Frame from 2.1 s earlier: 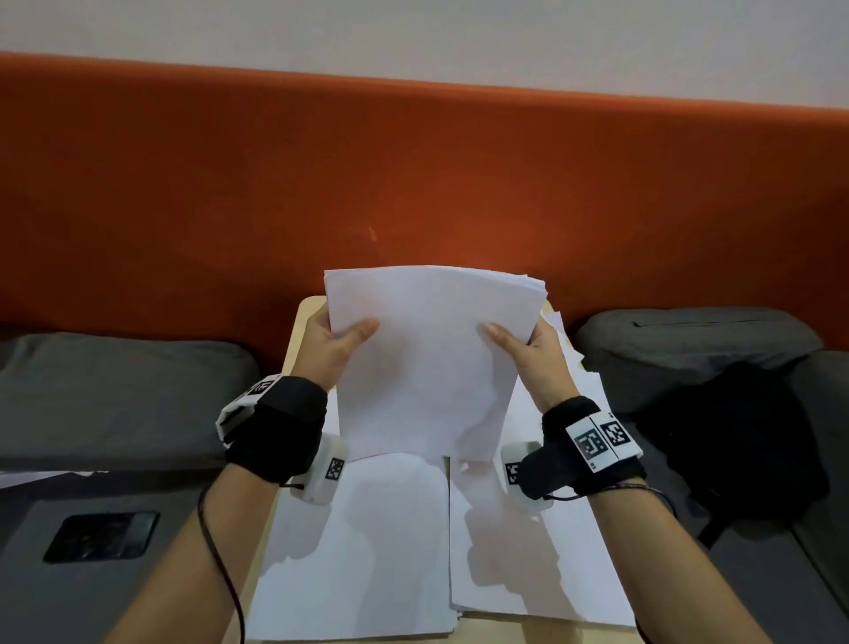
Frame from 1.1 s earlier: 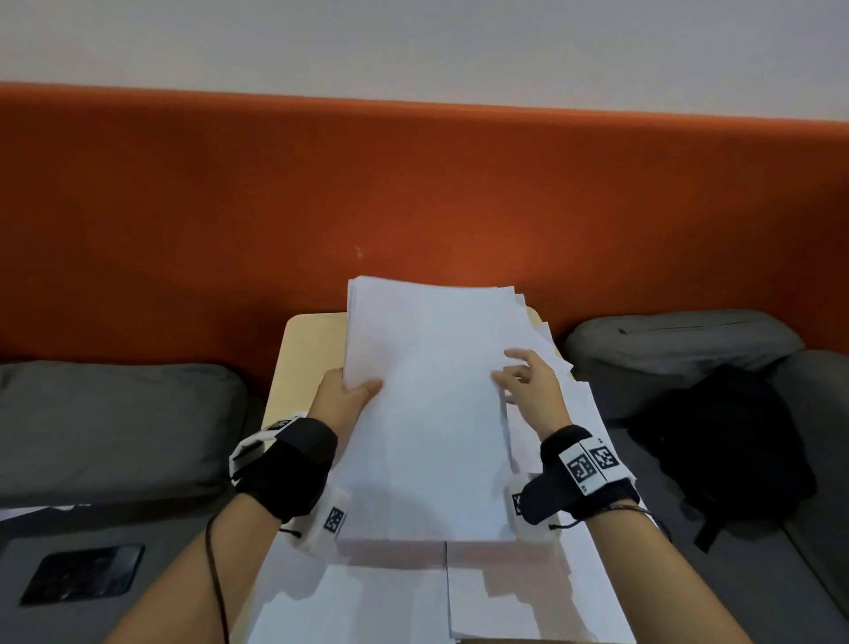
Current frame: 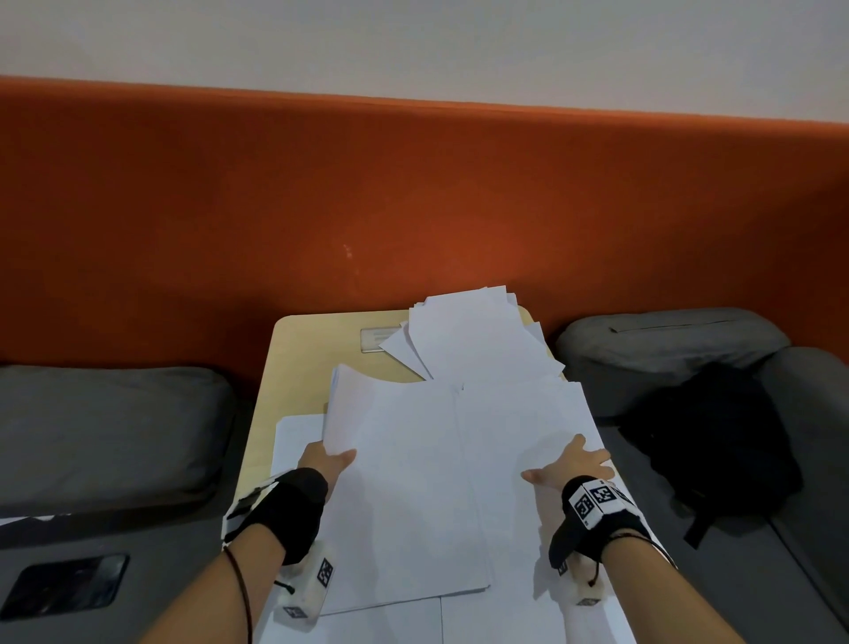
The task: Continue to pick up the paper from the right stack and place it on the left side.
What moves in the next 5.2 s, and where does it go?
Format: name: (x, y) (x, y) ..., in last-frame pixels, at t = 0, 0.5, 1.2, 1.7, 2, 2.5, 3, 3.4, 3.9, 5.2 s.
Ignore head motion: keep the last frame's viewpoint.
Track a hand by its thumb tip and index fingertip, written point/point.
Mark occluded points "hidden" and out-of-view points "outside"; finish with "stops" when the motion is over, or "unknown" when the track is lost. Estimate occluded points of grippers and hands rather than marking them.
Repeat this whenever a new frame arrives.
stack of white paper: (401, 483) (400, 482) (390, 484) (396, 488) (399, 546) (397, 493) (398, 514) (400, 516) (400, 482) (389, 395)
white paper sheet: (528, 494) (518, 495) (490, 331) (489, 268) (418, 388) (406, 476) (419, 455) (416, 448) (400, 480) hidden
left hand: (354, 453)/(339, 453) (353, 452)/(340, 453) (357, 452)/(338, 456) (354, 457)/(344, 454) (333, 459)/(342, 471) (349, 447)/(338, 454) (351, 442)/(340, 452) (358, 447)/(344, 453) (353, 452)/(343, 451) (340, 336)/(337, 323)
right hand: (526, 473)/(585, 440) (546, 465)/(563, 443) (551, 309)/(556, 290) (557, 296)/(562, 286) (490, 361)/(489, 337) (464, 444)/(472, 425) (480, 449)/(476, 454) (481, 441)/(487, 453) (454, 454)/(463, 455) (497, 292)/(452, 311)

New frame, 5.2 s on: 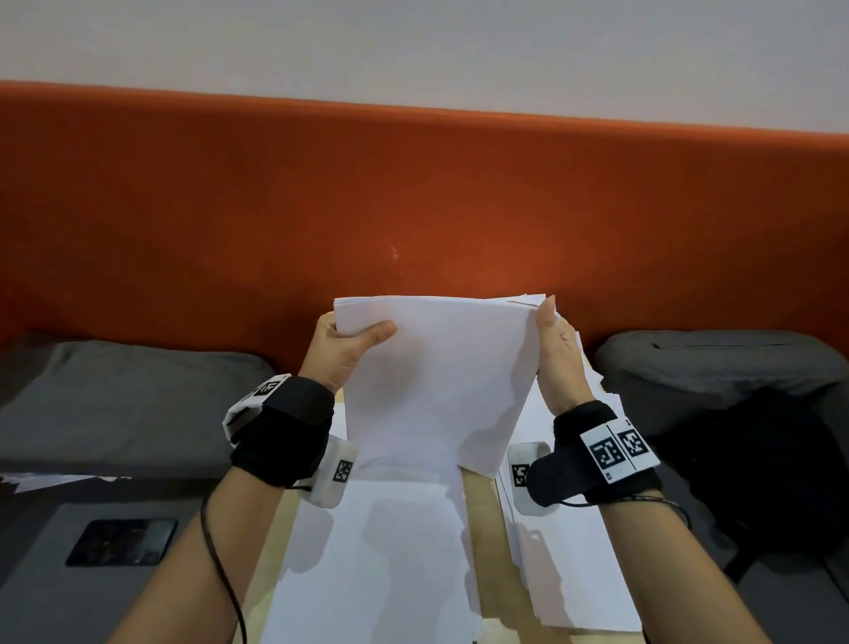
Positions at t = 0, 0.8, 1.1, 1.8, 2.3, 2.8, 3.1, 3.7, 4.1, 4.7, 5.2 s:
stack of white paper: (432, 385) (424, 361) (448, 376) (456, 450) (457, 459) (456, 456) (437, 458) (432, 526) stops
white paper sheet: (570, 511) (570, 511) (570, 511) (570, 511) (570, 511) (570, 511) (570, 511) (570, 511) (564, 492) (548, 363) (489, 381)
left hand: (390, 327)/(389, 314) (397, 409)/(385, 398) (400, 391)/(394, 379) (394, 447)/(384, 439) (390, 451)/(383, 400) (377, 447)/(398, 405) (367, 447)/(386, 401) (459, 508)/(466, 452) (471, 528)/(477, 463) (465, 371)/(477, 355) (428, 398)/(431, 388)
right hand: (542, 293)/(497, 310) (474, 425)/(479, 415) (487, 440)/(484, 420) (571, 485)/(641, 475) (573, 486)/(636, 480) (572, 488)/(636, 471) (574, 491)/(642, 471) (579, 489)/(648, 472) (610, 468)/(615, 459) (587, 381)/(584, 369) (537, 443)/(530, 432)

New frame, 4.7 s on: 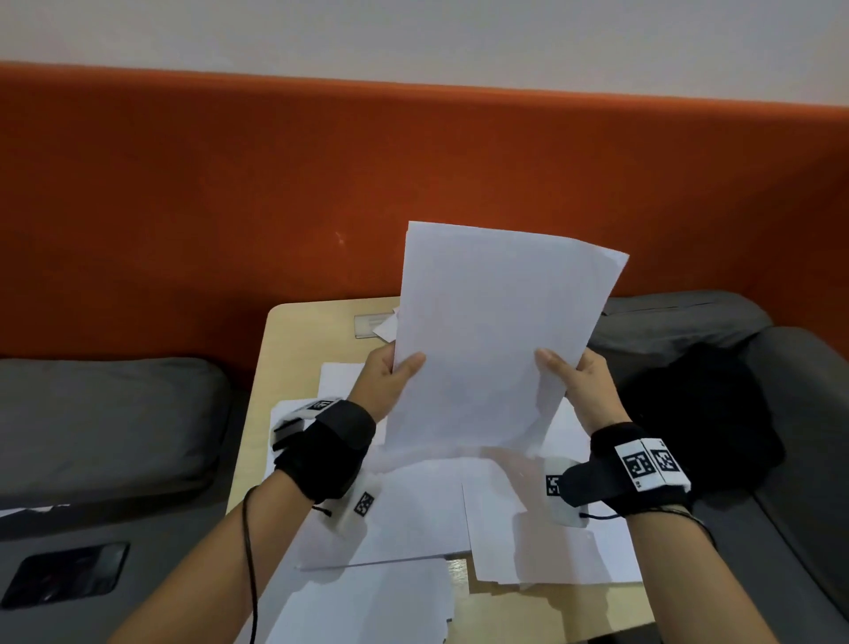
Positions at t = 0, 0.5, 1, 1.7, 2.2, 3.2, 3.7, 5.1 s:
white paper sheet: (491, 339) (436, 363) (375, 435) (378, 484) stops
thin bunch of white sheets: (544, 511) (544, 511) (544, 511) (544, 511) (544, 511) (544, 511) (542, 467) (424, 353)
left hand: (418, 354)/(428, 337) (384, 385)/(387, 374) (328, 439)/(309, 406) (451, 491)/(446, 460) (445, 504)/(438, 450) (480, 451)/(443, 424) (474, 464)/(468, 451) (377, 338)/(387, 322)
right hand: (538, 353)/(534, 342) (495, 418)/(489, 408) (486, 443)/(489, 440) (513, 451)/(553, 428) (523, 458)/(584, 436) (530, 466)/(600, 438) (553, 464)/(591, 449) (512, 405)/(500, 380)

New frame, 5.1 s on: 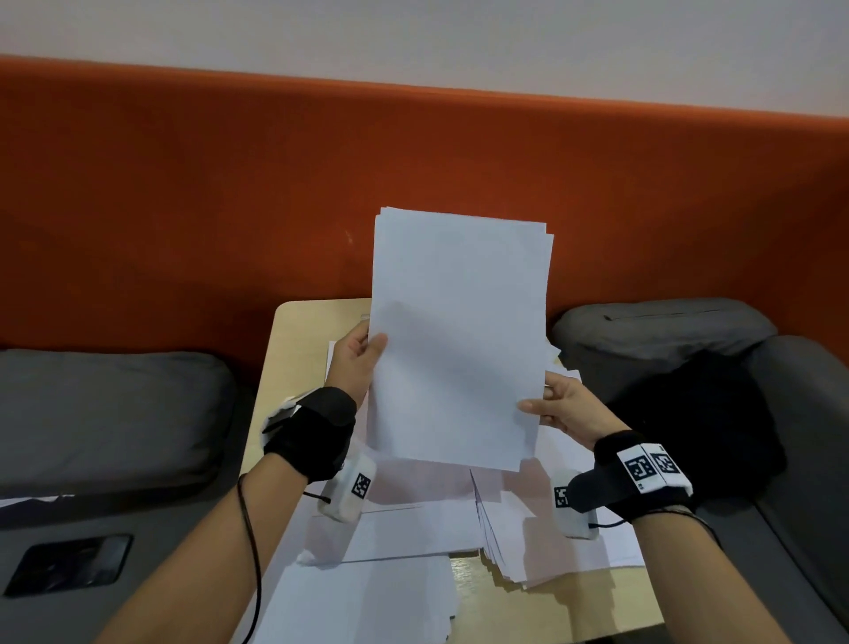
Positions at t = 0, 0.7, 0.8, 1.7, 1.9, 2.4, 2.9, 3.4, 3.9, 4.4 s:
stack of white paper: hidden hidden hidden hidden hidden hidden (395, 424) (383, 302) (389, 337) (389, 366)
thin bunch of white sheets: (459, 340) (466, 309) (460, 327) (431, 346) (417, 362) (395, 436) (395, 416) hidden hidden hidden
left hand: (386, 336)/(397, 320) (390, 332)/(393, 307) (389, 323)/(388, 298) (368, 338)/(365, 316) (345, 381)/(344, 362) (335, 430)/(316, 426) (344, 405)/(337, 374) (320, 309)/(302, 283) (322, 299)/(307, 280) (329, 358)/(330, 336)
right hand: (519, 406)/(507, 381) (511, 350)/(510, 333) (508, 350)/(506, 338) (479, 352)/(476, 341) (469, 386)/(467, 372) (440, 443)/(465, 422) (436, 439)/(462, 425) (435, 329)/(432, 318) (437, 321)/(443, 316) (428, 385)/(428, 375)

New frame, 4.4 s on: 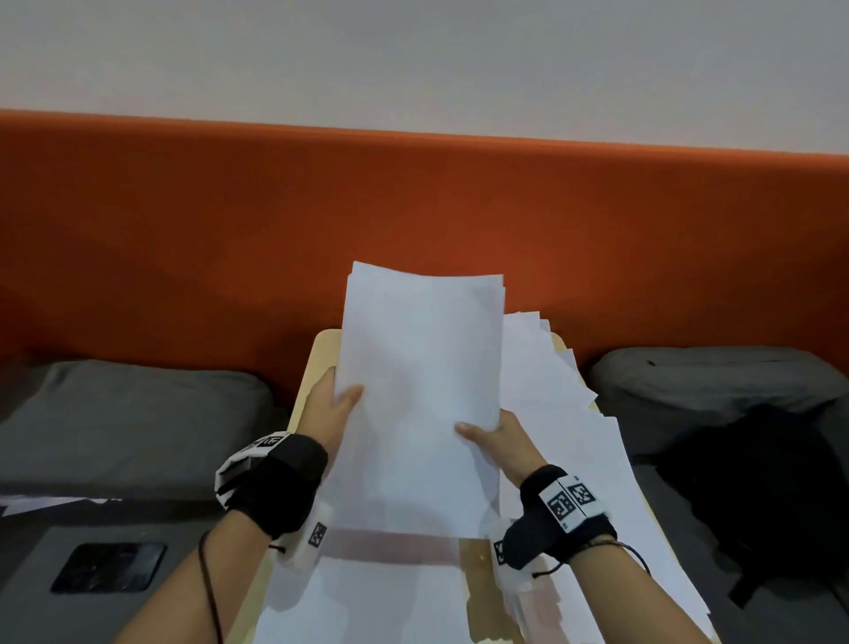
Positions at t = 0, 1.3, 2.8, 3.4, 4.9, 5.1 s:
stack of white paper: (417, 401) (411, 368) (403, 496) stops
thick bunch of white sheets: (584, 520) (584, 520) (584, 520) (563, 509) (533, 452) (530, 453)
left hand: (359, 389)/(362, 368) (335, 340)/(329, 331) (438, 497)/(438, 451) (507, 482)/(485, 465) (459, 374)/(452, 339) (449, 361)/(452, 339)
right hand: (454, 423)/(456, 412) (471, 365)/(470, 355) (556, 505)/(593, 481) (555, 505)/(611, 486) (590, 447)/(586, 429) (590, 442)/(583, 431)

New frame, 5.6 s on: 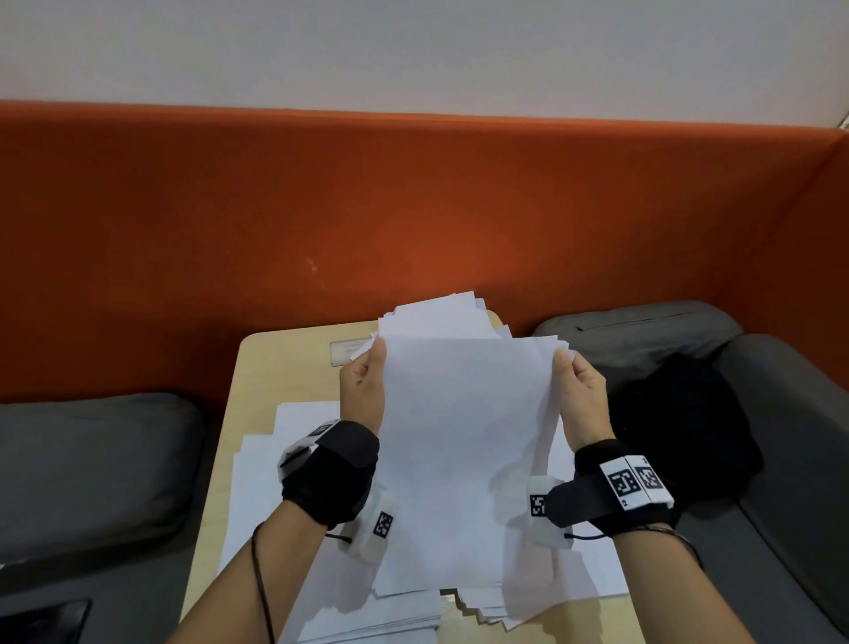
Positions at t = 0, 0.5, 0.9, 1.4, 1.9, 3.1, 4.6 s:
thick bunch of white sheets: (464, 458) (470, 434) (457, 426) (476, 425) (468, 422) (474, 395) (479, 389)
left hand: (381, 340)/(389, 376) (404, 374)/(403, 361) (386, 366)/(390, 355) (402, 392)/(416, 385) (394, 376)/(399, 368) (405, 353)/(406, 335) (409, 408)/(417, 390)
right hand: (555, 346)/(546, 380) (530, 385)/(523, 366) (533, 385)/(516, 380) (533, 397)/(527, 385) (526, 408)/(519, 392) (553, 365)/(538, 347) (510, 421)/(509, 415)

